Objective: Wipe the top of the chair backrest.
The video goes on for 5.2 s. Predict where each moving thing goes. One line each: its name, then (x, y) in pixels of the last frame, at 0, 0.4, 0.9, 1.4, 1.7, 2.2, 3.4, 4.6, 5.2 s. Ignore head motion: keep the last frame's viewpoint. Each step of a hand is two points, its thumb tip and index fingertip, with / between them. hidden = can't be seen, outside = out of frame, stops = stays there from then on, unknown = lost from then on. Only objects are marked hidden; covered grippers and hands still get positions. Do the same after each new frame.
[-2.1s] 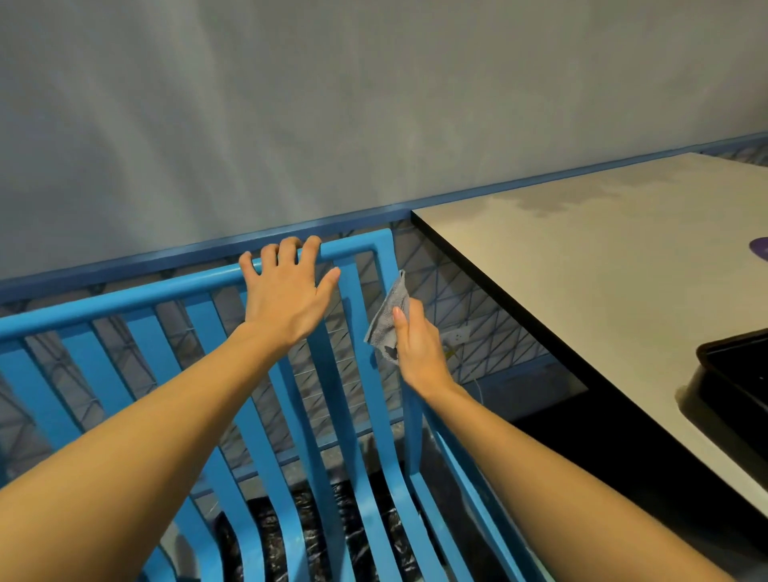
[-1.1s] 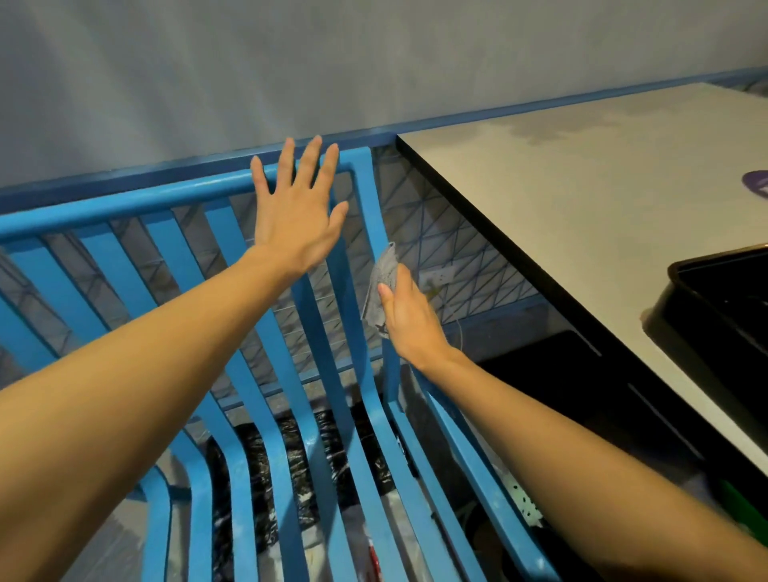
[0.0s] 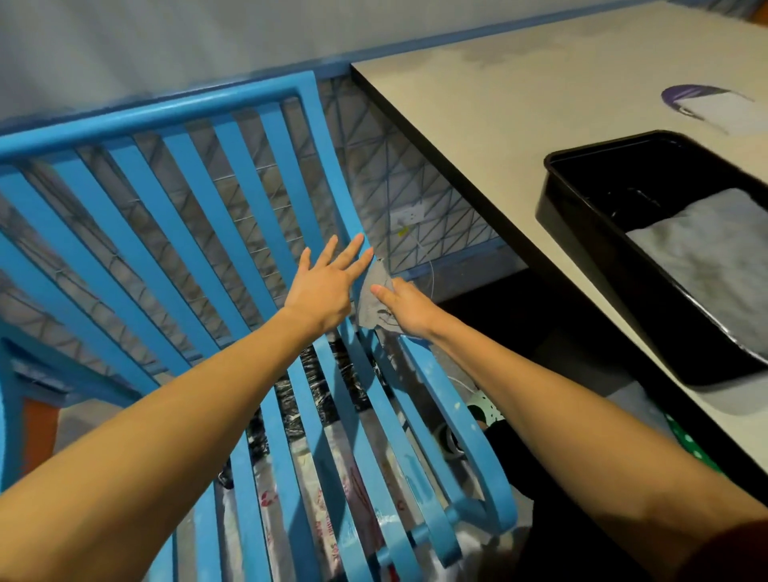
small gray cleaning cloth: (376, 300) (398, 336) (433, 390) (475, 470) (419, 358) (466, 446) (431, 380) (386, 273) (392, 312)
left hand: (340, 287)/(370, 242) (351, 309)/(378, 262) (359, 327)/(386, 277) (362, 336)/(388, 283) (362, 335)/(389, 284) (357, 334)/(386, 286) (405, 346)/(409, 314) (361, 290)/(372, 294) (376, 328)/(384, 322)
right hand: (365, 283)/(374, 292) (390, 322)/(394, 331) (427, 381)/(425, 378) (479, 455)/(463, 407) (418, 344)/(415, 351) (466, 450)/(460, 406) (440, 374)/(426, 367) (380, 304)/(357, 262) (396, 340)/(368, 299)

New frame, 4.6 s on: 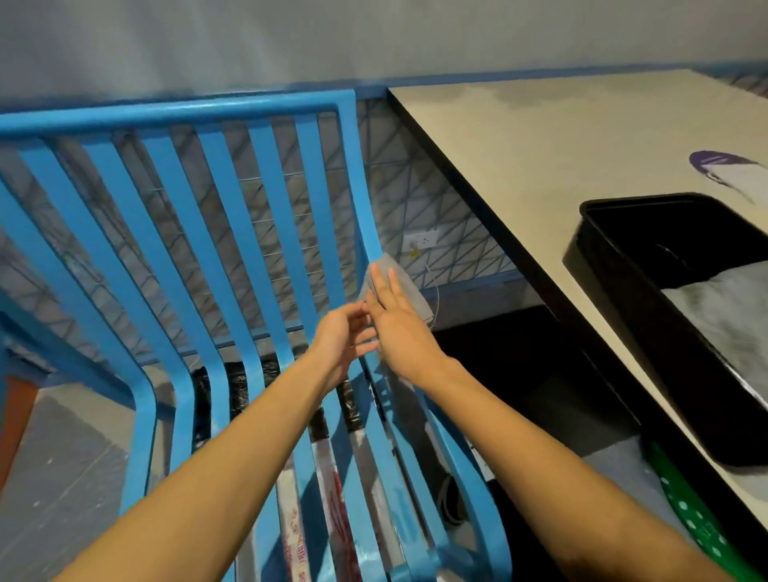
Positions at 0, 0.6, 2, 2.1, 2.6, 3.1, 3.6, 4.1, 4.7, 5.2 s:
small gray cleaning cloth: (394, 292) (396, 331) (275, 498) (243, 526) (261, 546) (302, 538) (465, 359) (434, 469) (368, 290) (397, 357)
left hand: (367, 306)/(378, 311) (377, 345)/(386, 341) (237, 493)/(285, 473) (187, 506)/(262, 478) (224, 534)/(267, 501) (277, 511)/(293, 484) (361, 453)/(374, 446) (401, 433)/(412, 422) (370, 305)/(372, 287) (380, 381)/(395, 364)
right hand: (384, 322)/(367, 277) (397, 361)/(374, 315) (287, 472)/(253, 447) (270, 479)/(233, 460) (319, 521)/(301, 477) (327, 467)/(293, 476) (469, 388)/(436, 350) (442, 512)/(434, 437) (378, 328)/(370, 278) (410, 394)/(390, 339)

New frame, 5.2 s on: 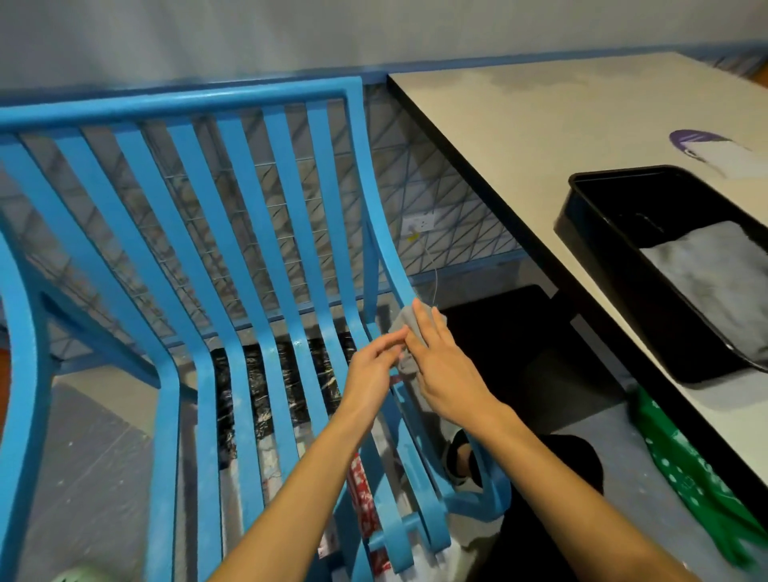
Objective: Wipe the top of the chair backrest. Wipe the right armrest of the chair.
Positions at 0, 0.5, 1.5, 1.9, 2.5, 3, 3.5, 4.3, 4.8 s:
small gray cleaning cloth: (412, 326) (456, 418) (437, 380) (466, 432) (423, 346) (369, 216) (354, 81) (223, 89) (55, 108)
left hand: (397, 348)/(411, 333) (424, 369)/(430, 361) (416, 361)/(420, 350) (430, 366)/(427, 352) (405, 320)/(409, 314) (339, 198)/(348, 185) (228, 119)/(229, 79) (8, 135)/outside outside
right hand: (424, 360)/(405, 310) (461, 437)/(444, 388) (425, 405)/(422, 367) (464, 468)/(453, 429) (424, 366)/(409, 341) (370, 227)/(372, 218) (357, 88)/(371, 49) (181, 79)/(201, 96) outside

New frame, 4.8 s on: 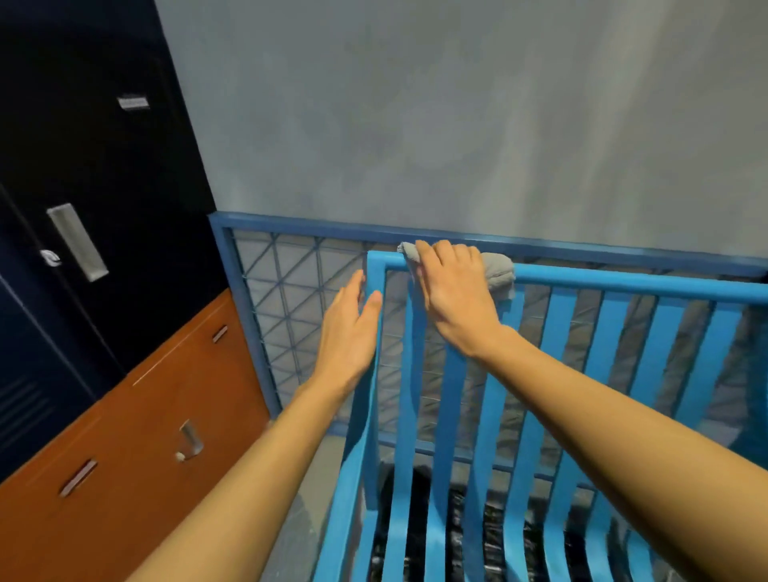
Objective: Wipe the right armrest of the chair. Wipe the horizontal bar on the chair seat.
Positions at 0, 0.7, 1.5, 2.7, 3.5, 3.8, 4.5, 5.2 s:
small gray cleaning cloth: (470, 266) (368, 419) outside outside outside outside outside outside
left hand: (376, 291)/(364, 267) (296, 454)/(325, 462) outside outside outside outside outside outside
right hand: (425, 264)/(424, 251) (339, 465)/(323, 437) outside outside outside outside outside outside

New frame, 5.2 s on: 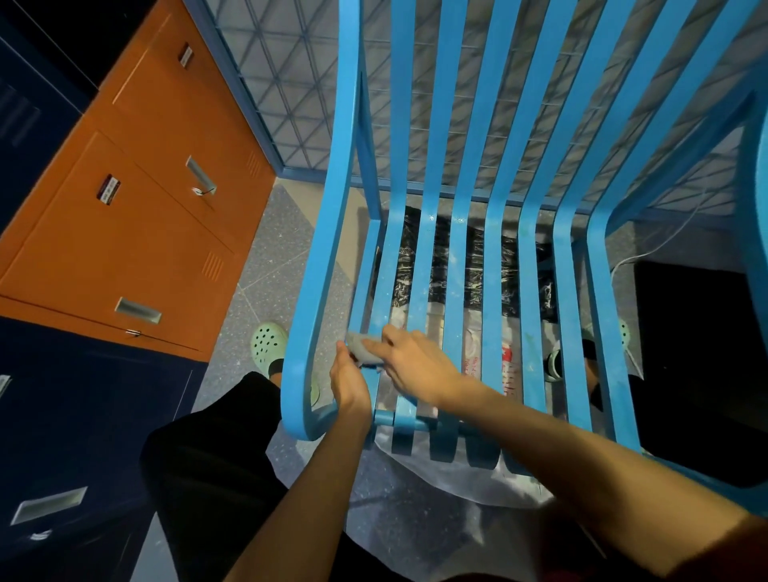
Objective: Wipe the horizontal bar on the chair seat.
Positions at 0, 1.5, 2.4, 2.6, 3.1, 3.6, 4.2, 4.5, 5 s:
small gray cleaning cloth: (364, 350) (372, 351) (371, 321) (372, 291) (379, 274) (374, 313) (373, 318) (383, 256) (376, 300)
left hand: (342, 336)/(367, 344) (350, 317)/(371, 325) (363, 323)/(373, 338) (365, 318)/(377, 341) (359, 317)/(374, 335) (347, 314)/(368, 330) (362, 319)/(371, 336) (370, 308)/(376, 336) (366, 314)/(373, 335)
right hand: (393, 362)/(364, 339) (382, 367)/(367, 345) (391, 321)/(367, 298) (394, 305)/(371, 272) (406, 280)/(379, 260) (397, 326)/(372, 301) (385, 337)/(369, 312) (399, 263)/(387, 255) (391, 316)/(379, 299)

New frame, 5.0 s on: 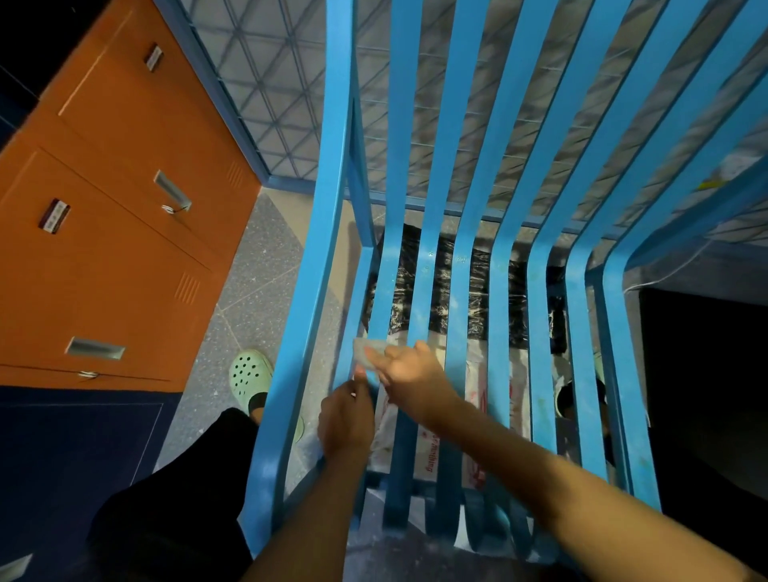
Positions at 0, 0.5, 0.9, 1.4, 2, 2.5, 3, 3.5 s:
small gray cleaning cloth: (367, 353) (369, 313) (379, 276) (378, 253) (372, 285) (378, 293) (363, 432) hidden
left hand: (355, 370)/(362, 389) (357, 363)/(367, 391) (364, 318)/(372, 342) (359, 313)/(371, 334) (360, 318)/(366, 322) (339, 337)/(353, 332) (346, 416)/(358, 395) (352, 492)/(352, 452)
right hand: (384, 372)/(370, 351) (378, 320)/(370, 315) (394, 285)/(381, 275) (395, 260)/(382, 254) (387, 288)/(377, 286) (406, 313)/(394, 307) (371, 460)/(355, 434) (373, 532)/(362, 517)

